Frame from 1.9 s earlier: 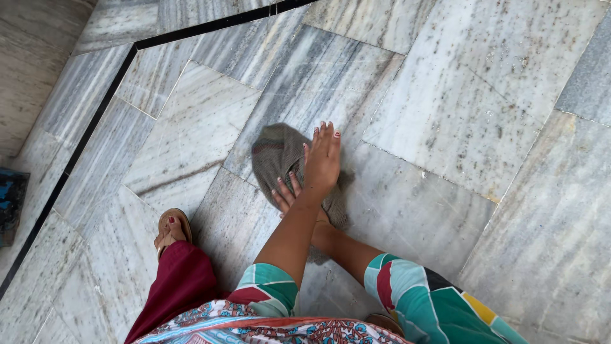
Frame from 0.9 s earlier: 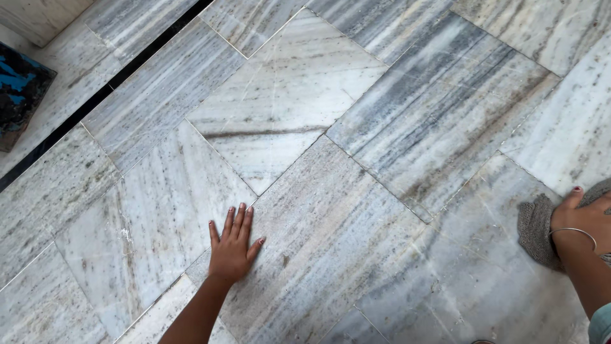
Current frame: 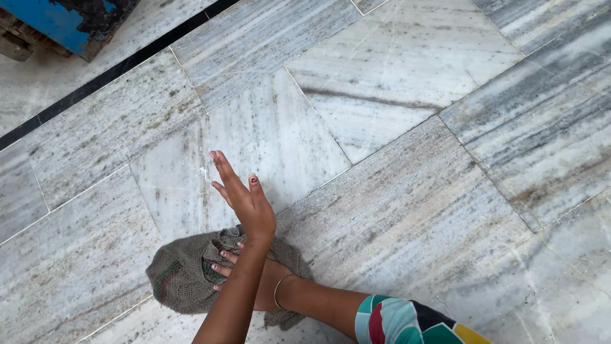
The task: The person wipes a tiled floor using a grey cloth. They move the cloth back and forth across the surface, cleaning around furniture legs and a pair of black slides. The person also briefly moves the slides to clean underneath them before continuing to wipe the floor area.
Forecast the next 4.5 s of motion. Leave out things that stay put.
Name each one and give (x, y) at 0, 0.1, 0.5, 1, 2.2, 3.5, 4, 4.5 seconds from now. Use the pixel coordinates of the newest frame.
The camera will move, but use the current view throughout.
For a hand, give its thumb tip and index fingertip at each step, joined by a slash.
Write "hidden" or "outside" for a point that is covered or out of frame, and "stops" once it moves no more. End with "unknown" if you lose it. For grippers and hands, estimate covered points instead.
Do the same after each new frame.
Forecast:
grey cloth: (220, 274) (229, 270) (476, 144) (534, 165) (575, 174) (468, 285) outside outside
left hand: (252, 175)/(218, 154) (276, 173)/(244, 152) (325, 183)/(301, 157) (328, 199)/(306, 168) (372, 190)/(364, 161) outside outside outside
right hand: (236, 300)/(216, 281) (241, 279)/(226, 263) (471, 161)/(481, 137) (502, 146)/(530, 136) (569, 195)/(584, 176) (454, 293)/(460, 273) unknown

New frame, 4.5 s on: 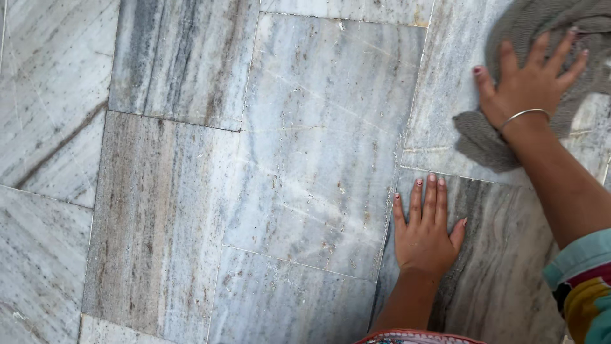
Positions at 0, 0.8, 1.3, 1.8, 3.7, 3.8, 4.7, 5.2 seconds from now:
grey cloth: (544, 67) (307, 61) hidden hidden hidden outside (185, 329) outside
left hand: (461, 220)/(438, 180) (458, 216)/(437, 183) (464, 219)/(441, 180) (457, 219)/(435, 181) (285, 312)/(287, 268) (283, 319)/(290, 274) outside/(118, 326) outside
right hand: (480, 67)/(505, 45) (315, 83)/(304, 60) unknown

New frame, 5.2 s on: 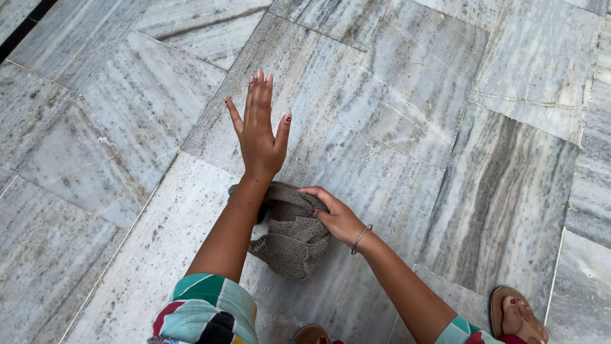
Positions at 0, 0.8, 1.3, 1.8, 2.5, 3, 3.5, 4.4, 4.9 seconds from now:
grey cloth: (289, 229) (326, 170) outside (610, 328) (311, 208) outside outside (538, 226) outside
left hand: (291, 114)/(271, 80) (367, 157)/(364, 130) (426, 198)/(427, 173) (429, 197)/(428, 167) (459, 190)/(452, 156) (521, 335)/(521, 307) outside outside outside
right hand: (315, 215)/(299, 193) (320, 185)/(318, 155) outside (593, 311)/outside (305, 238)/(305, 207) outside outside (530, 236)/(537, 212) unknown

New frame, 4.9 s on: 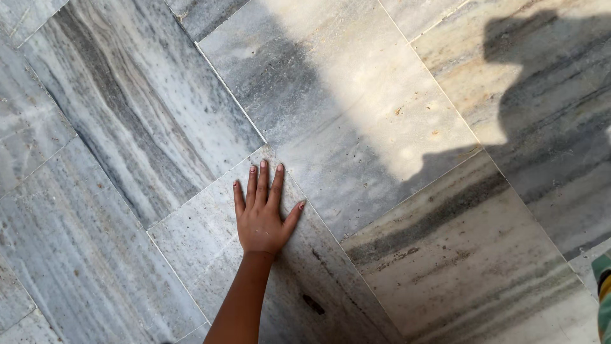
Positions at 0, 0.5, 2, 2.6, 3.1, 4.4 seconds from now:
grey cloth: (359, 107) (565, 141) (516, 221) outside outside (392, 231)
left hand: (301, 200)/(279, 165) (301, 204)/(279, 169) (308, 262)/(290, 238) (408, 229)/(392, 196) (407, 221)/(388, 189) outside

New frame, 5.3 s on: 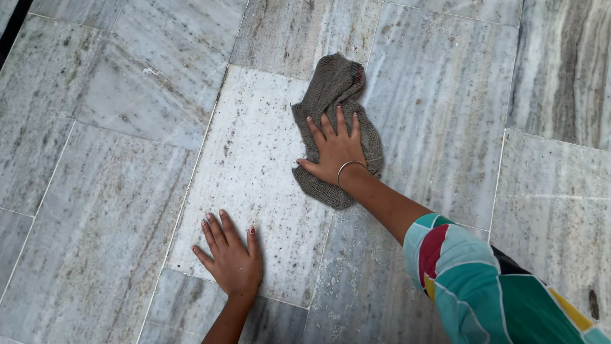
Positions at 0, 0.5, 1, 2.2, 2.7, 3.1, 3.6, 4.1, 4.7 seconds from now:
grey cloth: (336, 129) (313, 264) (499, 184) (449, 188) (235, 139) outside (448, 163) (480, 99) (259, 208)
left hand: (250, 230)/(218, 212) (240, 238)/(211, 218) (254, 237)/(230, 215) (241, 233)/(215, 212) (231, 239)/(200, 219) (143, 254)/(108, 237) (271, 211)/(252, 187) (272, 201)/(246, 176) (262, 215)/(243, 185)
right hand: (301, 163)/(311, 121) (307, 290)/(302, 254) (481, 159)/(530, 149) (415, 194)/(442, 166) (217, 170)/(208, 138) outside (433, 169)/(446, 142) (467, 81)/(493, 63) (254, 233)/(240, 212)

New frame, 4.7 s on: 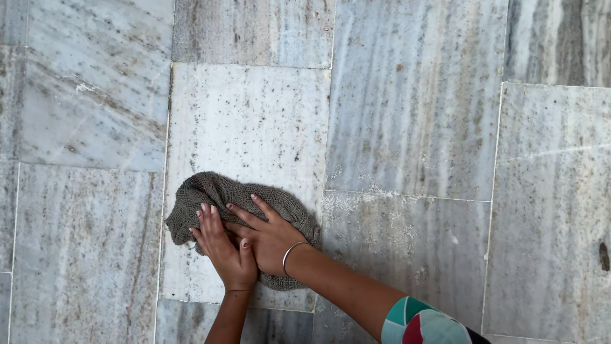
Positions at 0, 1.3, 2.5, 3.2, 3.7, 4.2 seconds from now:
grey cloth: (243, 225) outside outside (573, 293) outside outside
left hand: (245, 239)/(218, 208) (274, 220)/(257, 194) outside/(598, 343) outside outside outside
right hand: (243, 253)/(225, 232) outside outside (561, 305)/(555, 279) unknown

